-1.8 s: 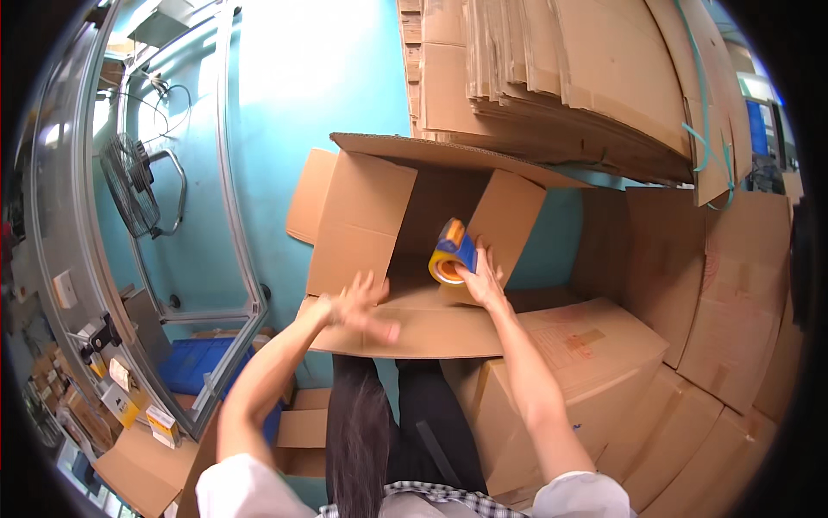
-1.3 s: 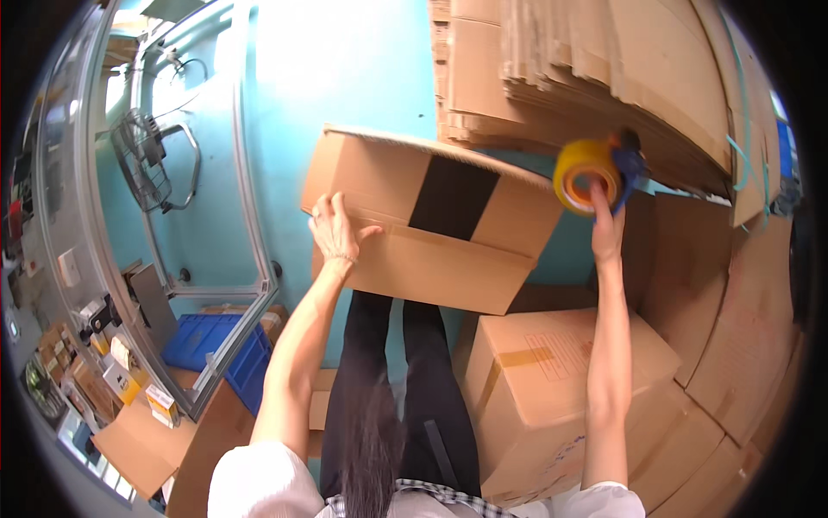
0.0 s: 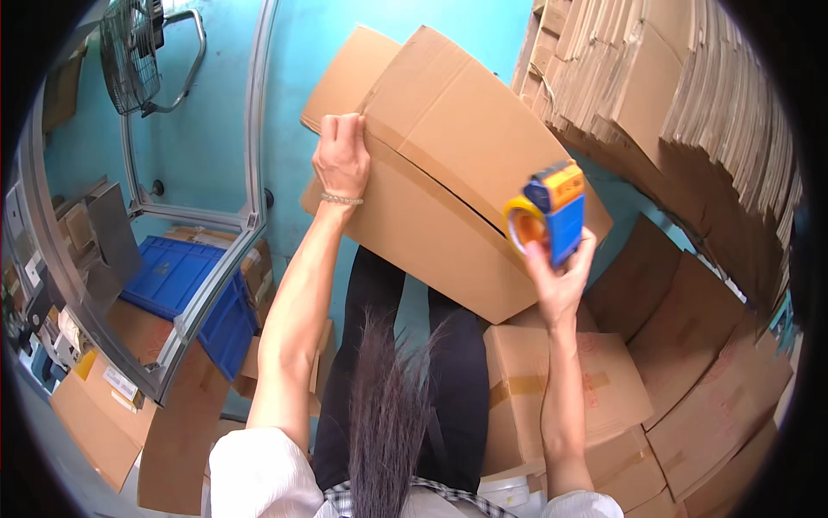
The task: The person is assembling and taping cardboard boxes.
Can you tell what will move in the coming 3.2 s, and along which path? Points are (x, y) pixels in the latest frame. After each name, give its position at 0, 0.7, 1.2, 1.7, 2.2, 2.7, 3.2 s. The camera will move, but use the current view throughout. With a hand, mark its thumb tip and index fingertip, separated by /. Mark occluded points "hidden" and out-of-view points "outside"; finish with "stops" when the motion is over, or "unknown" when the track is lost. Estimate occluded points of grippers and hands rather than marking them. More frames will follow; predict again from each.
blue and orange tape dispenser with yellow tape roll: (549, 215) (456, 204) (438, 186) (575, 309) (552, 297) (557, 254) (439, 191)
brown cardboard box with red and blue print: (442, 179) (444, 167) (469, 173) (479, 196) (456, 191) (441, 177) (458, 179)
left hand: (360, 119)/(357, 119) (361, 100)/(365, 108) (413, 130)/(379, 99) (381, 113)/(369, 100) (372, 106)/(361, 102) (362, 98)/(348, 94) (369, 110)/(353, 114)
right hand: (530, 246)/(564, 225) (469, 248)/(461, 198) (448, 227)/(438, 174) (566, 346)/(564, 314) (562, 300)/(573, 275) (560, 249)/(543, 258) (444, 218)/(472, 212)

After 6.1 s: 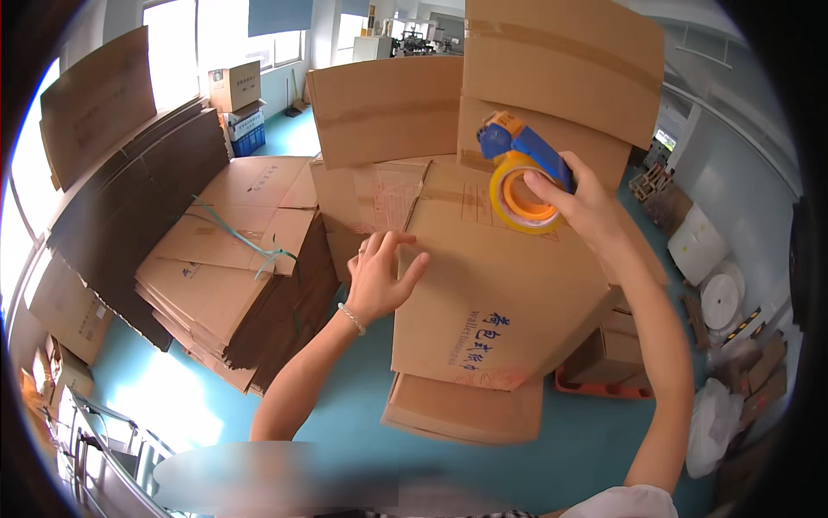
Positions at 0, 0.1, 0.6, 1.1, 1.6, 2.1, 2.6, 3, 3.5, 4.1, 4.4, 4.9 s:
blue and orange tape dispenser with yellow tape roll: (524, 171) (522, 175) (471, 193) (567, 193) (459, 181) (467, 189) (539, 200) (533, 186) (483, 182) (536, 162) (562, 209) (673, 382)
brown cardboard box with red and blue print: (505, 278) (499, 268) (494, 250) (498, 244) (498, 265) (493, 272) (492, 272) (504, 264) (512, 276) (498, 269) (506, 276) (522, 294)
left hand: (417, 264)/(405, 240) (423, 236)/(410, 223) (440, 234)/(403, 180) (434, 226)/(420, 191) (459, 230)/(386, 189) (460, 224)/(428, 199) (450, 224)/(440, 203) (454, 219)/(445, 207) (439, 200)/(433, 205) (424, 193)/(416, 200) (425, 191)/(414, 199) (440, 194)/(422, 216)
right hand: (533, 167)/(540, 165) (527, 183)/(535, 164) (472, 196)/(462, 179) (571, 196)/(556, 178) (461, 176)/(451, 160) (462, 179)/(457, 171) (554, 207)/(532, 187) (508, 193)/(520, 187) (492, 202)/(497, 183) (540, 170)/(544, 168) (571, 225)/(574, 205) (667, 387)/(663, 374)

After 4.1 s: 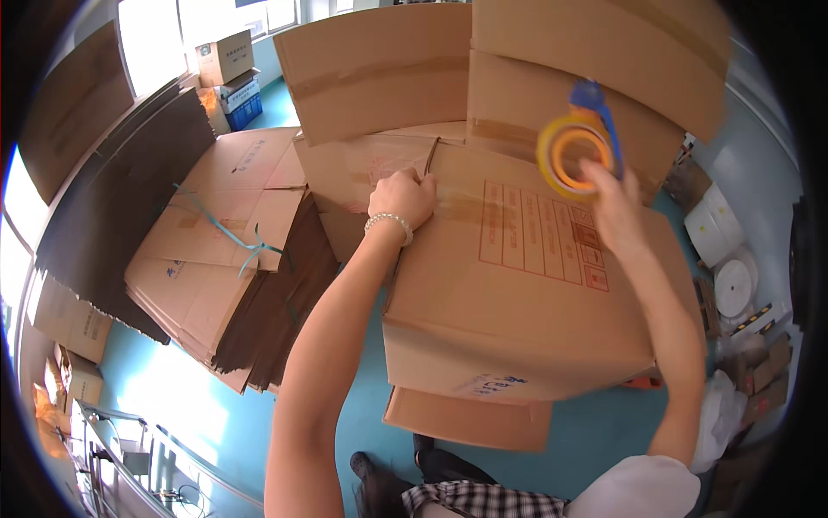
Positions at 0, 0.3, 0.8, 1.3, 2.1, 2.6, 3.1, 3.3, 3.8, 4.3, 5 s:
blue and orange tape dispenser with yellow tape roll: (582, 145) (607, 206) (695, 428) (659, 436) (567, 442) (260, 375) (242, 303) (251, 296) (184, 304) (176, 316) (174, 327)
brown cardboard box with red and blue print: (520, 265) (528, 272) (549, 305) (537, 361) (504, 322) stops
left hand: (428, 180)/(418, 186) (429, 176)/(416, 184) (446, 193)/(422, 220) outside (401, 407)/(395, 388) (205, 358)/(222, 350) (187, 323)/(201, 317) (189, 321)/(190, 306) (170, 340)/(168, 318) (169, 354)/(162, 332) (164, 361)/(152, 339)
right hand: (589, 159)/(592, 154) (616, 228)/(622, 202) (688, 434)/(688, 416) (669, 437)/(664, 421) (555, 470)/(549, 444) (272, 390)/(258, 382) (239, 322)/(242, 306) (245, 320)/(247, 304) (186, 313)/(195, 304) (175, 336)/(183, 323) (182, 346)/(193, 345)

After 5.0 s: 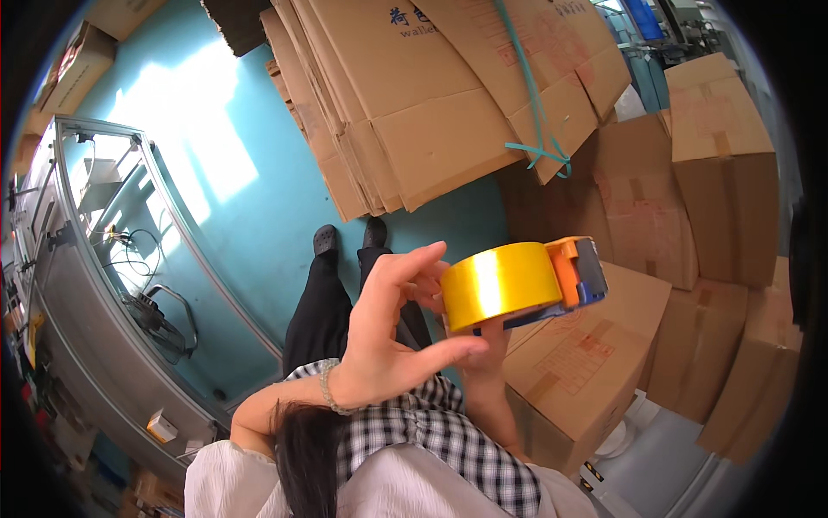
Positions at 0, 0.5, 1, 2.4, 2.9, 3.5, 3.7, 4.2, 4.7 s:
blue and orange tape dispenser with yellow tape roll: (520, 284) (513, 325) (505, 347) (462, 376) (456, 371) (466, 335) (462, 282) (441, 276) (446, 284)
left hand: (470, 341)/(442, 250) (427, 334)/(433, 261) (423, 347)/(436, 278) (434, 379)/(414, 310) (426, 371)/(440, 323) (418, 302)/(417, 293) (419, 295)/(416, 292) (397, 250)/(398, 252) (404, 222)/(397, 219)
right hand: (504, 316)/(464, 263) (521, 360)/(511, 284) (497, 418)/(499, 298) (474, 353)/(512, 340) (469, 352)/(505, 338) (472, 340)/(506, 304) (505, 351)/(499, 269) (441, 337)/(484, 257) (452, 321)/(458, 275)

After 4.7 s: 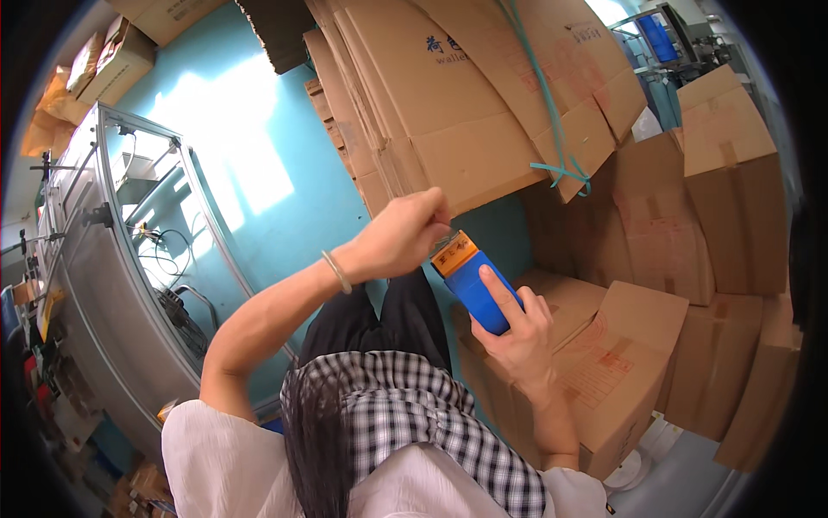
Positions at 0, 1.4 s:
blue and orange tape dispenser with yellow tape roll: (476, 281) (483, 201)
left hand: (440, 224)/(434, 220) (462, 168)/(459, 122)
right hand: (480, 319)/(488, 271) (471, 176)/(477, 171)

